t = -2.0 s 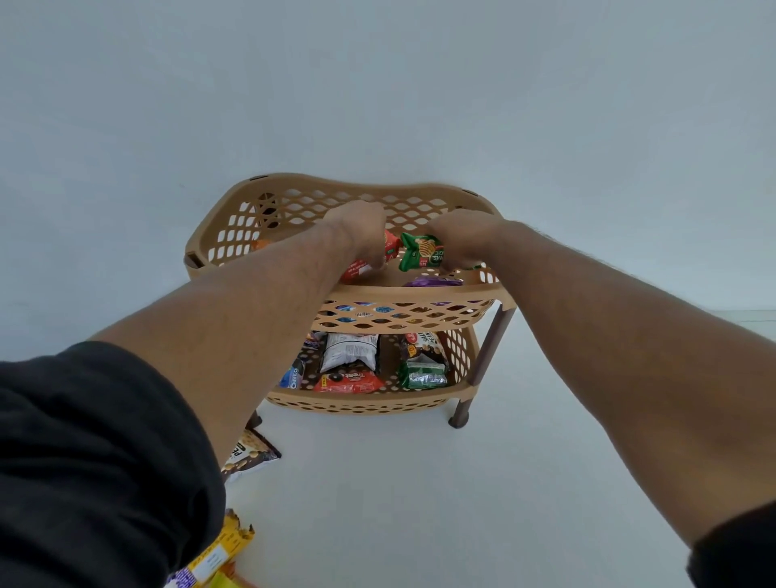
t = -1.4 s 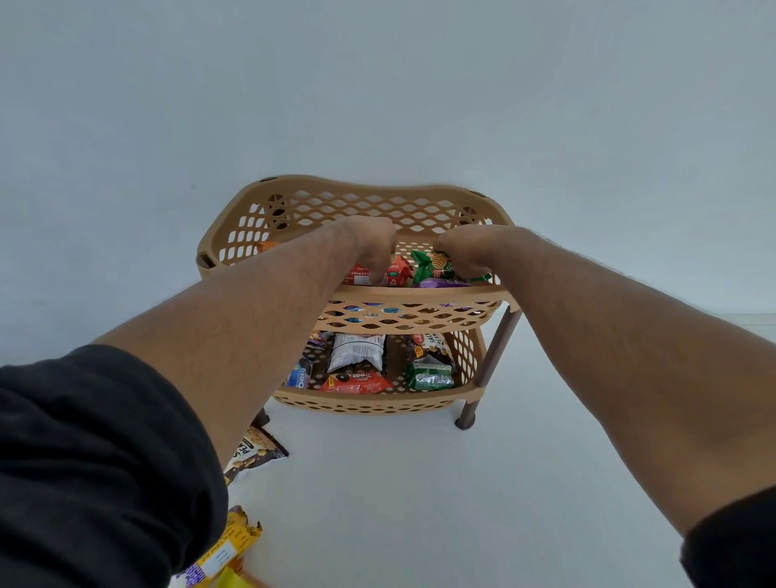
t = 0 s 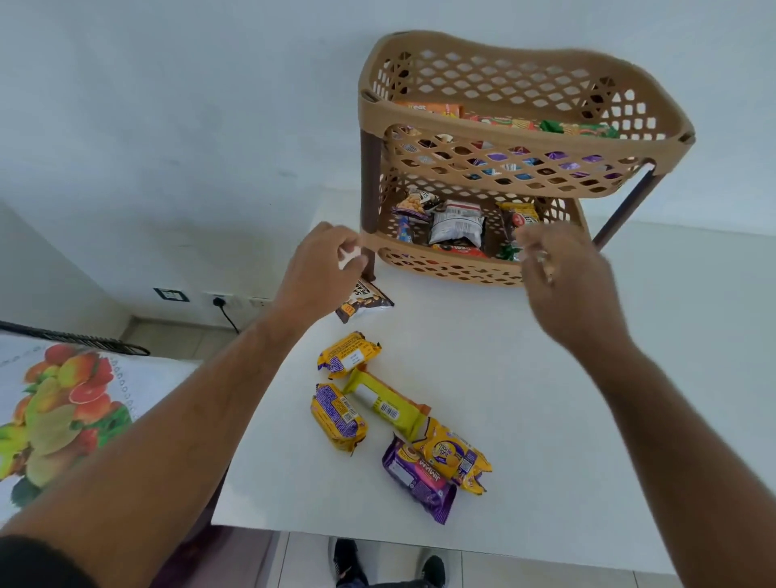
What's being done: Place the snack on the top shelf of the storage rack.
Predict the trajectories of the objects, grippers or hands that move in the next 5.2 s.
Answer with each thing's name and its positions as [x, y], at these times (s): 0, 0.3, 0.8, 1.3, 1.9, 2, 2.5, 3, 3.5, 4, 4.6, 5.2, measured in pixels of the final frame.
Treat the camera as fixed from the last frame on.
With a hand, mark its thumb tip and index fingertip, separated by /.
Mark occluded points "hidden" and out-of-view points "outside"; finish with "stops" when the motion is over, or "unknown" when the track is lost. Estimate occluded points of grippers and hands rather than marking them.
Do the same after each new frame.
brown and white snack bag: [363, 299] [365, 296] [369, 296] [371, 296] [436, 272] [485, 218] [543, 45] [531, 81] [520, 101] [519, 113] [515, 101] [515, 101]
yellow and purple biscuit packet: [452, 455] [452, 455] [448, 451] [454, 424] [487, 370] [517, 322] [660, 44] [601, 61] [571, 82] [560, 106] [555, 111] [568, 110]
left hand: [360, 257]/[360, 247] [371, 311]/[354, 279] [378, 311]/[355, 280] [369, 301]/[355, 277] [441, 268]/[441, 241] [487, 221]/[488, 190] [537, 46]/[539, 13] [508, 74]/[521, 52] [505, 91]/[514, 71] [513, 106]/[513, 86] [541, 50]/[542, 42] [425, 214]/[431, 209]
right hand: [529, 252]/[520, 236] [452, 391]/[450, 364] [441, 481]/[437, 408] [461, 439]/[445, 398] [499, 389]/[480, 355] [525, 353]/[503, 319] [645, 84]/[632, 28] [621, 79]/[608, 46] [600, 96]/[583, 74] [588, 117]/[569, 99] [587, 106]/[567, 93] [583, 66]/[582, 44]

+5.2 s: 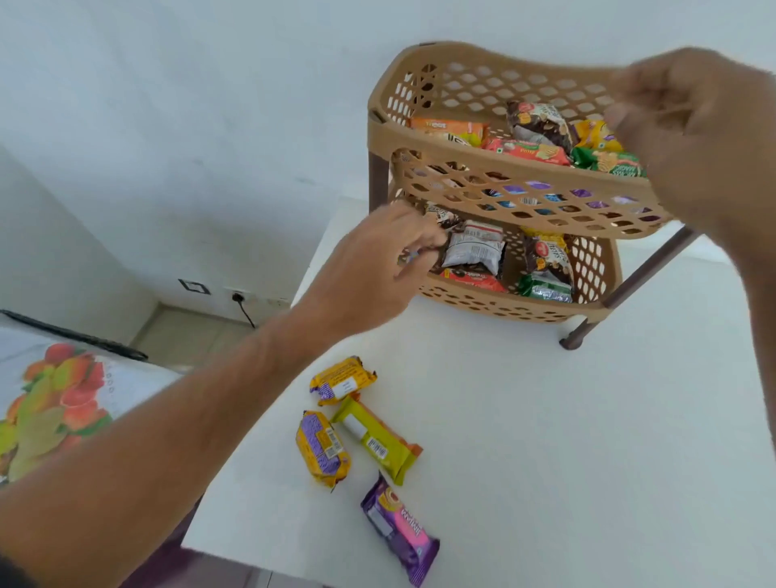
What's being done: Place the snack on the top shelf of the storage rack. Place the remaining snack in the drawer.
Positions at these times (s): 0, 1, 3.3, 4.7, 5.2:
yellow and purple biscuit packet: [342, 381] [358, 369] [458, 131] [460, 123] [460, 123]
left hand: [424, 250]/[432, 245] [369, 376]/[361, 351] [466, 107]/[468, 105] [394, 515]/[394, 516] outside
right hand: [618, 100]/[620, 72] [378, 460]/[385, 416] [477, 393]/[468, 387] [472, 512]/[485, 469] [461, 564]/[474, 511]

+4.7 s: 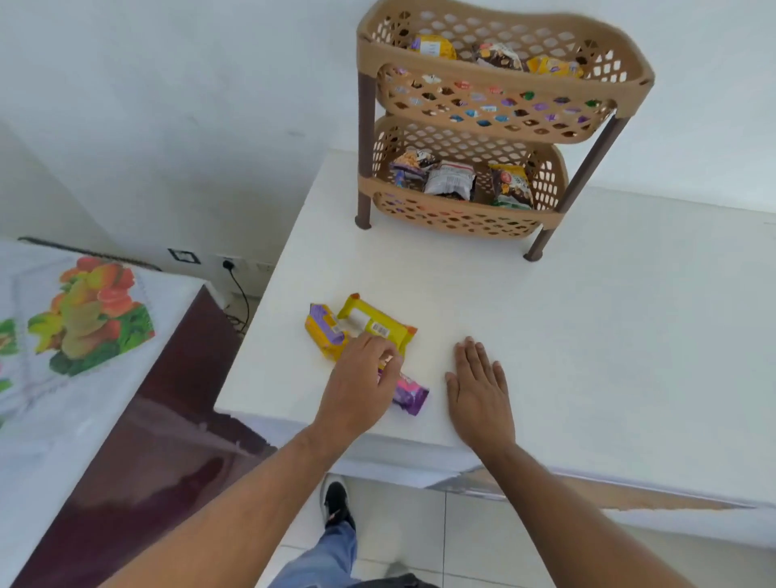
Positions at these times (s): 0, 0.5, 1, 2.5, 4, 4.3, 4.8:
yellow and purple biscuit packet: [325, 331] [325, 331] [325, 331] [325, 331] [339, 341] [336, 342] [316, 494]
purple and pink biscuit packet: [403, 389] [392, 390] [392, 390] [392, 390] [381, 396] [388, 407] [400, 489]
white drawer: [352, 446] [352, 446] [349, 451] [356, 498] [340, 567] stops
left hand: [392, 361]/[392, 362] [353, 457]/[358, 458] [338, 433]/[343, 424] [327, 465]/[328, 494] [316, 341]/[347, 305] [310, 349]/[331, 322] [301, 531]/[320, 491]
right hand: [454, 375]/[464, 345] [447, 410]/[455, 373] [438, 412]/[449, 367] [438, 413]/[450, 375] [399, 409]/[378, 372] [401, 418]/[389, 389] [408, 513]/[398, 481]

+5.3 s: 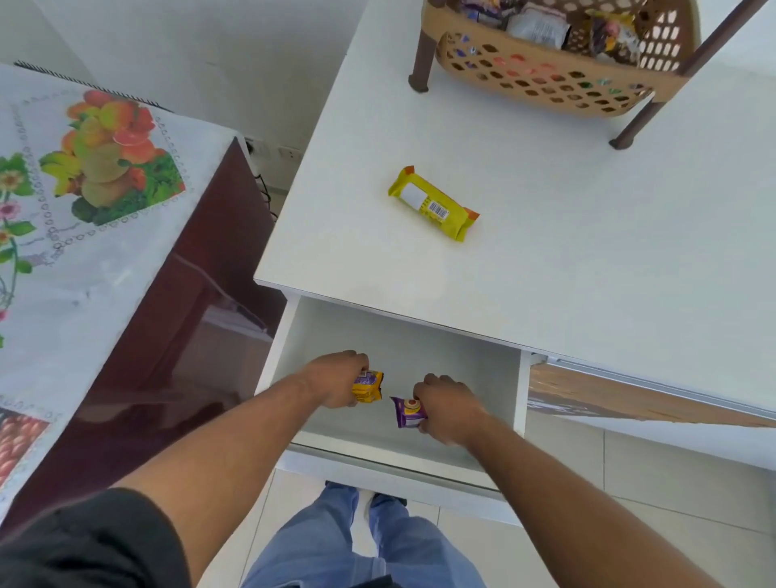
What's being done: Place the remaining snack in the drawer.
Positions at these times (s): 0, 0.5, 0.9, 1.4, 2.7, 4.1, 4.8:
long lime-yellow biscuit packet: [433, 204] [433, 204] [433, 204] [433, 204] [438, 239] [407, 370] [412, 427]
purple and pink biscuit packet: [412, 412] [404, 404] [402, 400] [400, 398] [432, 409] stops
left hand: [353, 400]/[361, 372] [346, 390]/[362, 367] [345, 396]/[365, 367] [390, 383]/[387, 374] [424, 246]/[433, 224] [372, 384]/[387, 362] [407, 416]/[421, 422]
right hand: [423, 421]/[423, 397] [417, 415]/[415, 389] [411, 417]/[412, 387] [400, 398]/[408, 380] [523, 275]/[554, 250] stops

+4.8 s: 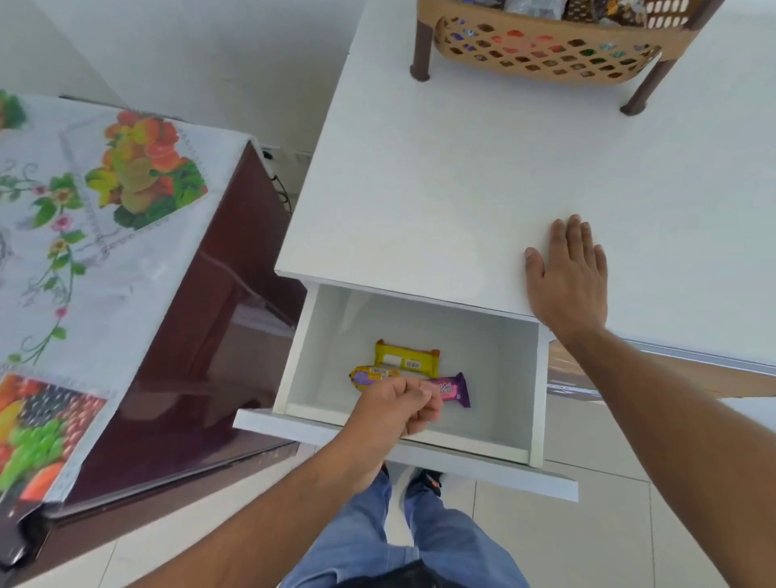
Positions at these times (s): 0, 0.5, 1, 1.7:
white drawer: [410, 424] [408, 428] [418, 369] [415, 314]
left hand: [423, 390]/[437, 396] [408, 448]/[423, 462] [411, 365]/[426, 372] [401, 259]/[437, 275]

